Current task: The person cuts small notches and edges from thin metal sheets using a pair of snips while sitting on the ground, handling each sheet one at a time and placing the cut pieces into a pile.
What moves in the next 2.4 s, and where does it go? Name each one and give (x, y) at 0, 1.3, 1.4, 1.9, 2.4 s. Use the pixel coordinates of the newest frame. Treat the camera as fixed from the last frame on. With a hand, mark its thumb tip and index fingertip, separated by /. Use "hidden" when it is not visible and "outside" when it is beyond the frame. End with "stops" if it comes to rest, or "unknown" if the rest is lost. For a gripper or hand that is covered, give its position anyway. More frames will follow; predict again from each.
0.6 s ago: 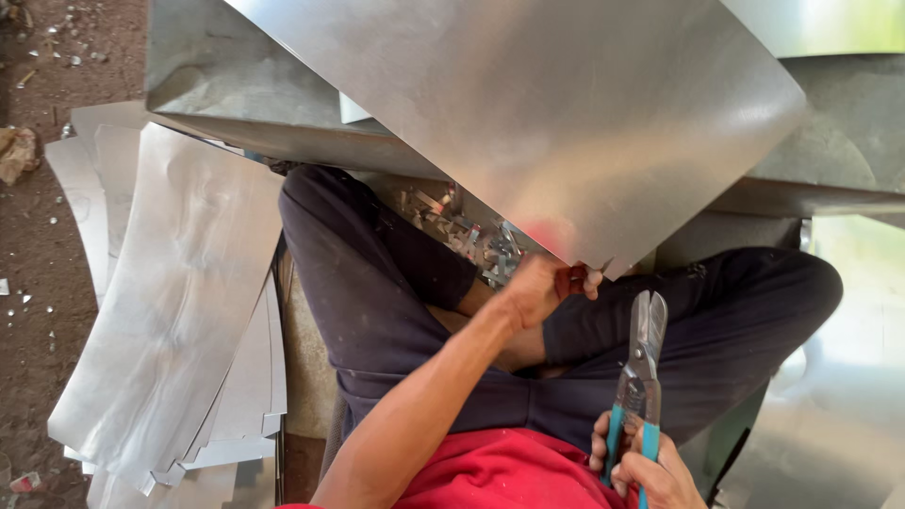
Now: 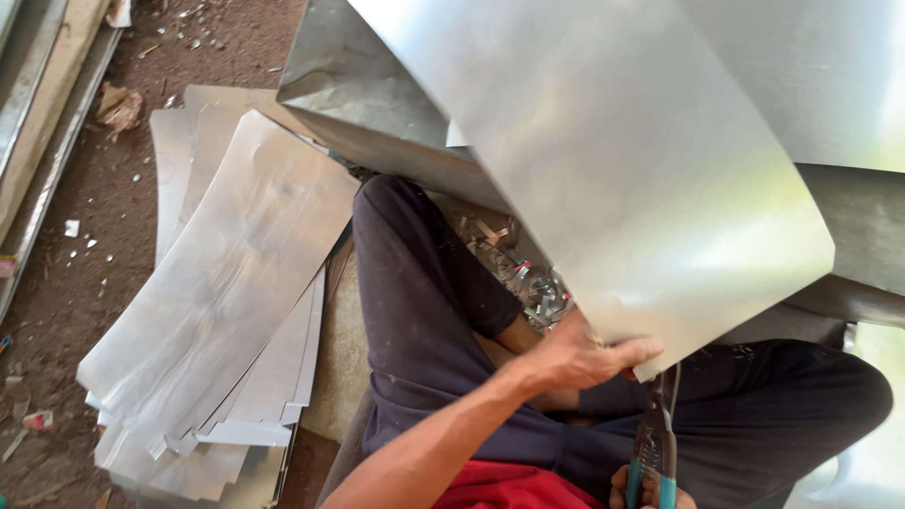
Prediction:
tin snips with teal handles: (656, 441) (605, 362) (620, 365) (655, 375) (597, 366)
large thin metal sheet: (608, 148) (527, 49) (529, 45) outside (557, 43)
left hand: (662, 339)/(659, 310) (450, 174)/(476, 176) (445, 130)/(452, 166) (553, 227)/(571, 229) (447, 198)/(458, 206)
right hand: (630, 486)/(607, 451) (601, 408)/(597, 406) (611, 421)/(607, 419) (632, 431)/(626, 422) (592, 446)/(578, 433)

